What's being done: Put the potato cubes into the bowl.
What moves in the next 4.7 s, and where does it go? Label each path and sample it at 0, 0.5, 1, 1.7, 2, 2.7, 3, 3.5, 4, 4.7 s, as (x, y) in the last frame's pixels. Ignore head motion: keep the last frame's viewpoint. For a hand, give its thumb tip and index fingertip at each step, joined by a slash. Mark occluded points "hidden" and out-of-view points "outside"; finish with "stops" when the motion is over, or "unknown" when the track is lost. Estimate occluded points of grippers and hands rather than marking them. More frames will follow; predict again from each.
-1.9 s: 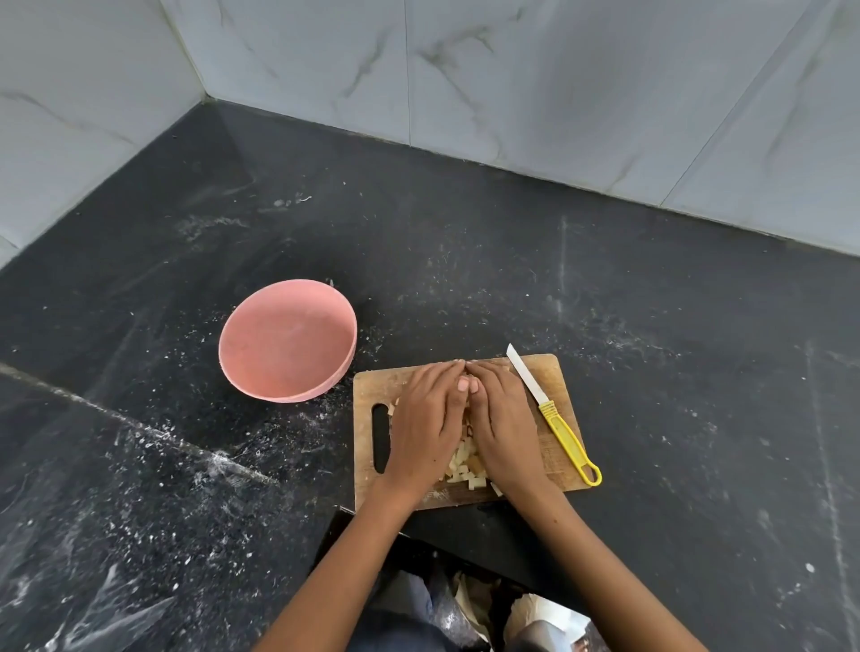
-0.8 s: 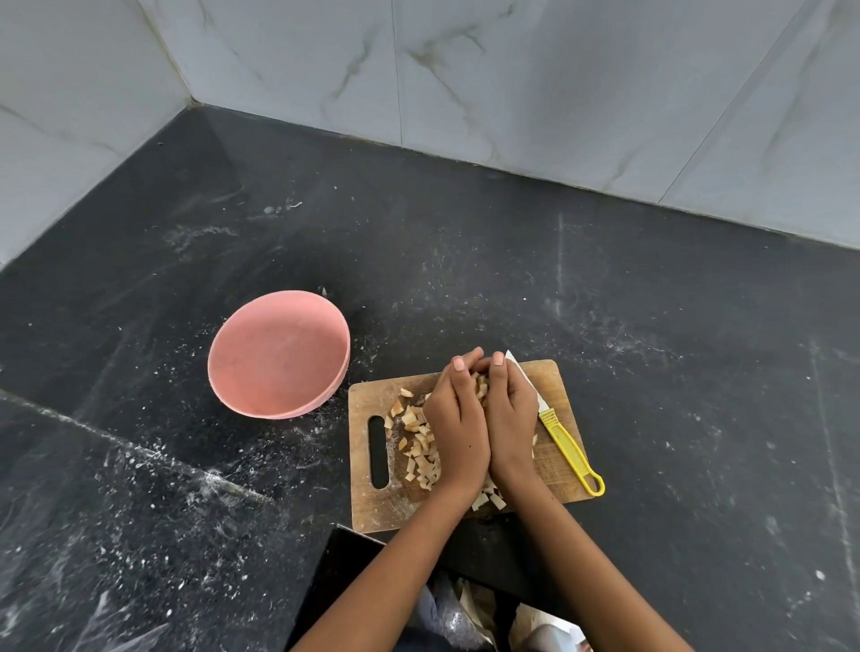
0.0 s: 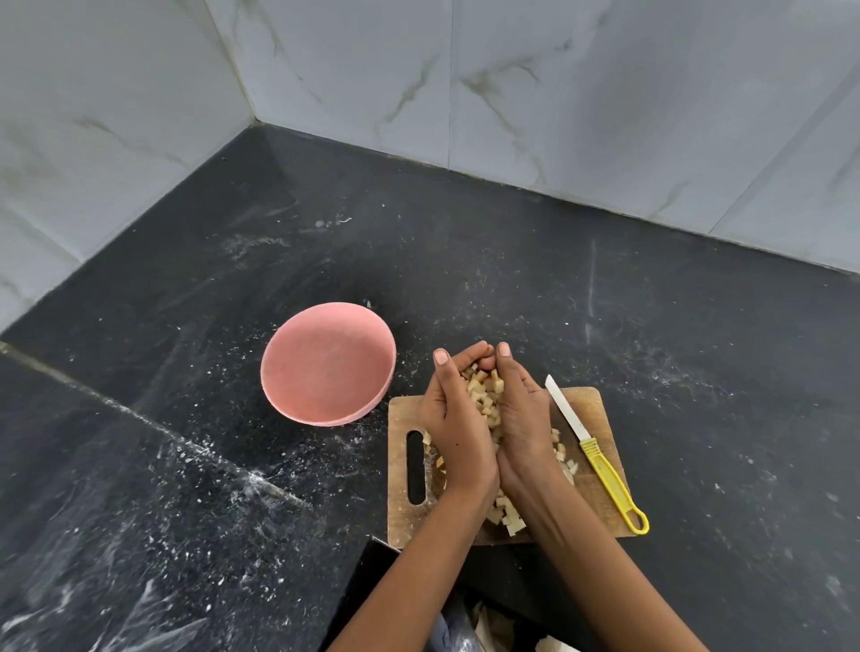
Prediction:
handful of potato cubes: (484, 397) (326, 333) (330, 364) (337, 373) stops
left hand: (442, 357)/(487, 352) (231, 301)/(314, 296) (210, 330)/(294, 301) (228, 305)/(287, 296) (253, 305)/(299, 303) (220, 310)/(289, 302) (249, 314)/(297, 303) (453, 419)/(467, 400) (480, 443)/(463, 404) (503, 436)/(467, 404)
right hand: (496, 349)/(475, 364) (352, 256)/(329, 298) (331, 297)/(313, 283) (320, 339)/(307, 339) (319, 335)/(305, 331) (351, 338)/(319, 313) (362, 324)/(350, 319) (535, 513)/(562, 489) (521, 526)/(559, 479) (553, 451)/(540, 435)

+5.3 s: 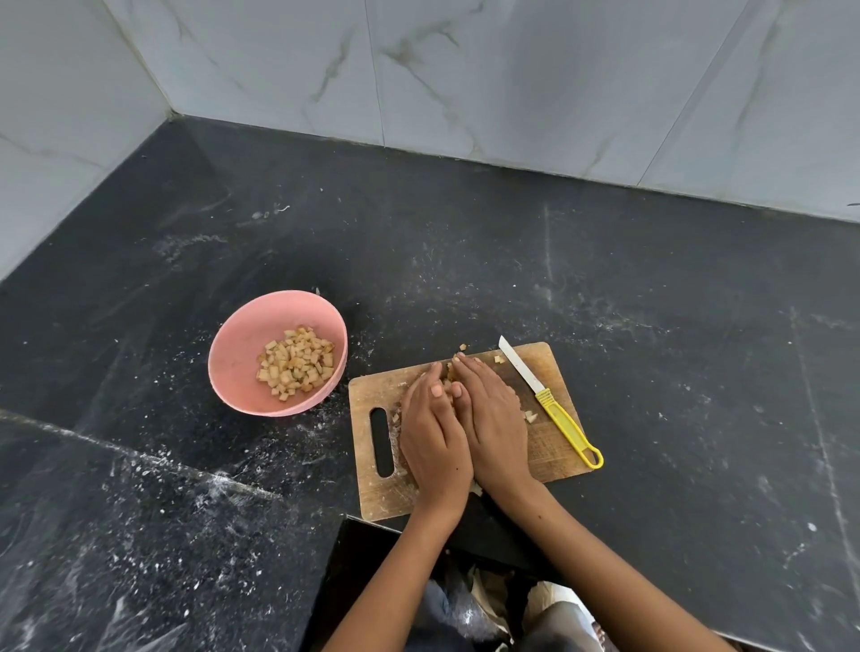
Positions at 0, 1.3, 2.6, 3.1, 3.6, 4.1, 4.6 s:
handful of potato cubes: (453, 397) (464, 373) (278, 356) (286, 367) hidden hidden hidden
left hand: (431, 385)/(441, 363) (436, 348)/(467, 334) (137, 322)/(224, 279) (110, 316)/(207, 265) (307, 330)/(301, 312) (282, 323)/(291, 322) (267, 340)/(276, 299)
right hand: (458, 383)/(451, 358) (478, 340)/(456, 354) (266, 268)/(245, 262) (247, 326)/(240, 308) (338, 239)/(279, 261) (348, 226)/(279, 251) (338, 230)/(273, 256)

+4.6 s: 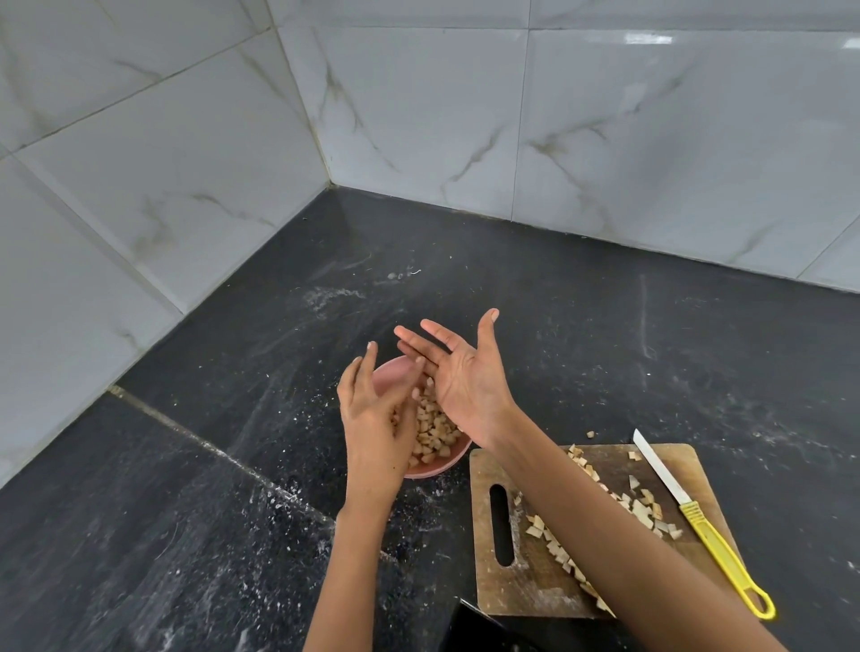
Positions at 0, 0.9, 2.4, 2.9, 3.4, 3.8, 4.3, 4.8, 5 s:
handful of potato cubes: hidden hidden (592, 513) (592, 513) (592, 513) (592, 513) (574, 510) (578, 502) (588, 497)
left hand: (405, 401)/(422, 365) (419, 418)/(417, 398) (576, 551)/(552, 499) (558, 524)/(546, 496) (558, 497)/(556, 462) (561, 484)/(560, 445) (550, 480)/(557, 445) (538, 475)/(555, 446) (531, 474)/(555, 448)
right hand: (489, 308)/(421, 323) (452, 307)/(419, 326) (654, 504)/(636, 498) (582, 593)/(613, 571) (600, 530)/(601, 517) (620, 507)/(606, 493) (542, 548)/(546, 477) (556, 504)/(565, 493) (559, 479)/(573, 488)

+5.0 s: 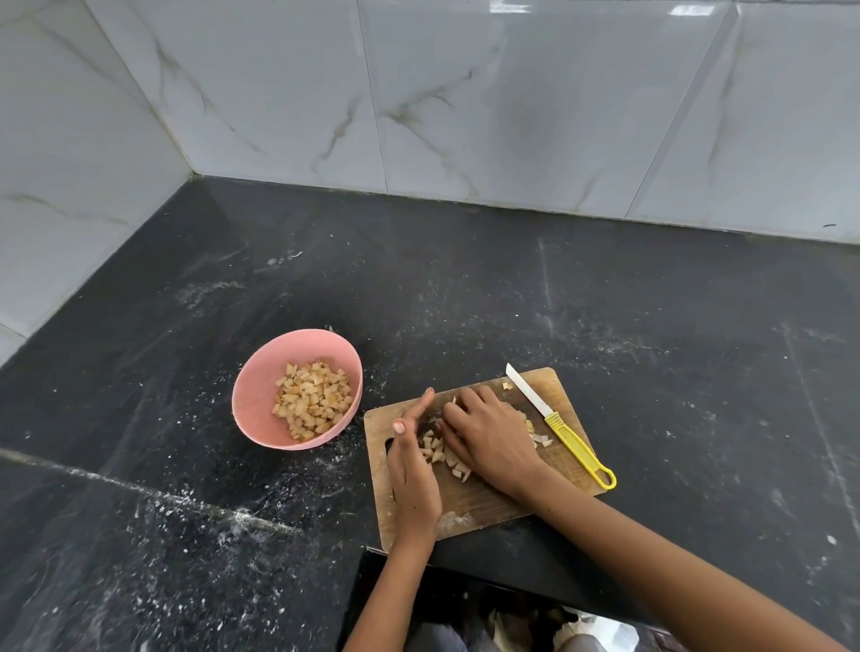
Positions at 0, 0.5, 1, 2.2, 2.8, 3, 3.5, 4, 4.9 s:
handful of potato cubes: (468, 428) (479, 394) (318, 356) (308, 395) hidden hidden hidden hidden hidden
handful of potato cubes: hidden hidden hidden (469, 446) (469, 446) (469, 446) (469, 446) (465, 442) (488, 400)
left hand: (402, 414)/(435, 391) (391, 411)/(426, 391) (412, 416)/(417, 399) (389, 410)/(426, 394) (430, 413)/(445, 384) (461, 414)/(460, 384) (428, 411)/(452, 385) (412, 414)/(434, 387) (405, 411)/(440, 392)
right hand: (441, 418)/(457, 424) (455, 363)/(473, 398) (281, 307)/(298, 344) (413, 345)/(395, 345) (487, 434)/(471, 407) (490, 418)/(493, 388) (458, 483)/(474, 400) (447, 449)/(454, 434) (466, 367)/(485, 406)

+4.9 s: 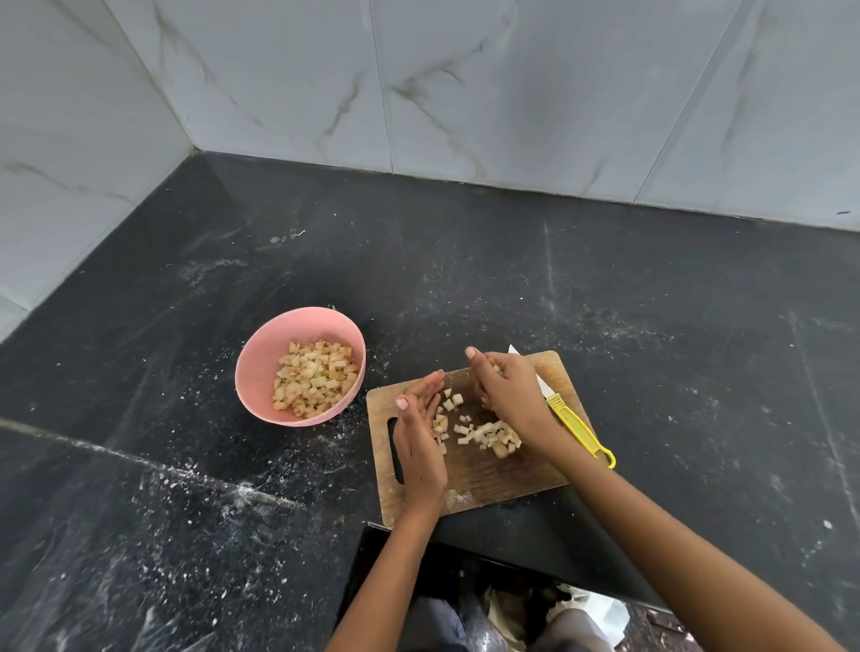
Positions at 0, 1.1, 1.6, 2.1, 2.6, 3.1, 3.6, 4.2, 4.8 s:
handful of potato cubes: (492, 380) (298, 347) (298, 341) (302, 372) hidden hidden hidden hidden hidden
handful of potato cubes: hidden hidden hidden hidden hidden hidden (502, 429) (478, 423) (485, 428)
left hand: (409, 389)/(443, 372) (421, 398)/(426, 380) (418, 393)/(432, 376) (419, 398)/(439, 389) (413, 389)/(435, 370) (414, 393)/(438, 374) (450, 389)/(475, 370) (412, 385)/(446, 369) (419, 383)/(460, 371)
right hand: (470, 347)/(488, 387) (262, 314)/(270, 342) (268, 305)/(269, 342) (262, 278)/(288, 334) (317, 357)/(278, 325) (305, 363)/(296, 340) (539, 401)/(517, 391) (493, 396)/(485, 368) (498, 454)/(512, 412)

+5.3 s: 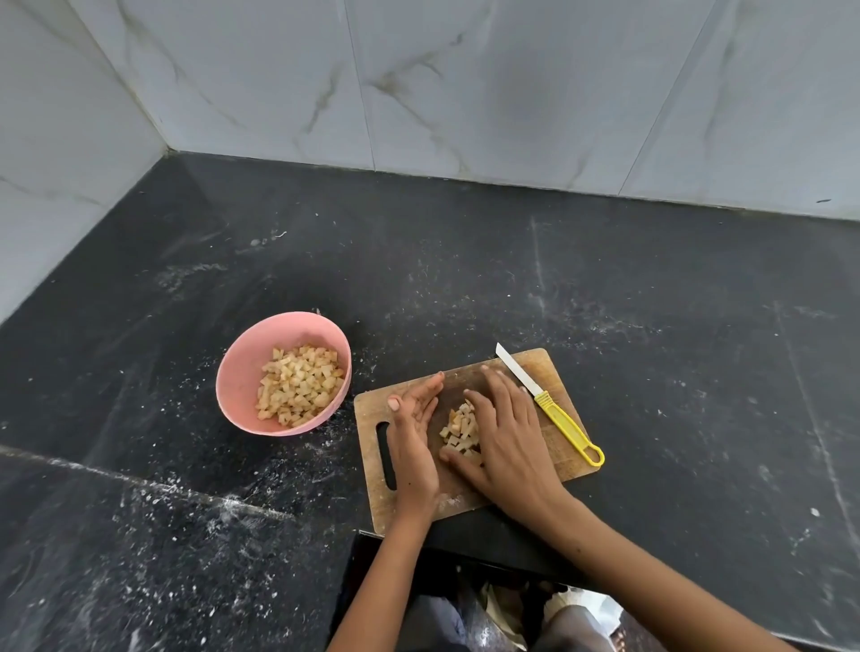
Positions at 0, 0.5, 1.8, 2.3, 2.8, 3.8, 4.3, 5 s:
handful of potato cubes: (464, 428) (467, 431) (307, 343) (290, 378) (290, 378) hidden hidden hidden
handful of potato cubes: hidden hidden hidden hidden (480, 434) (480, 434) (465, 414) (492, 415)
right hand: (445, 442)/(469, 395) (446, 440)/(453, 429) (281, 279)/(284, 320) (260, 344)/(247, 333) (295, 356)/(266, 340) (497, 411)/(486, 392) (474, 430)/(481, 401) (484, 412)/(475, 406)

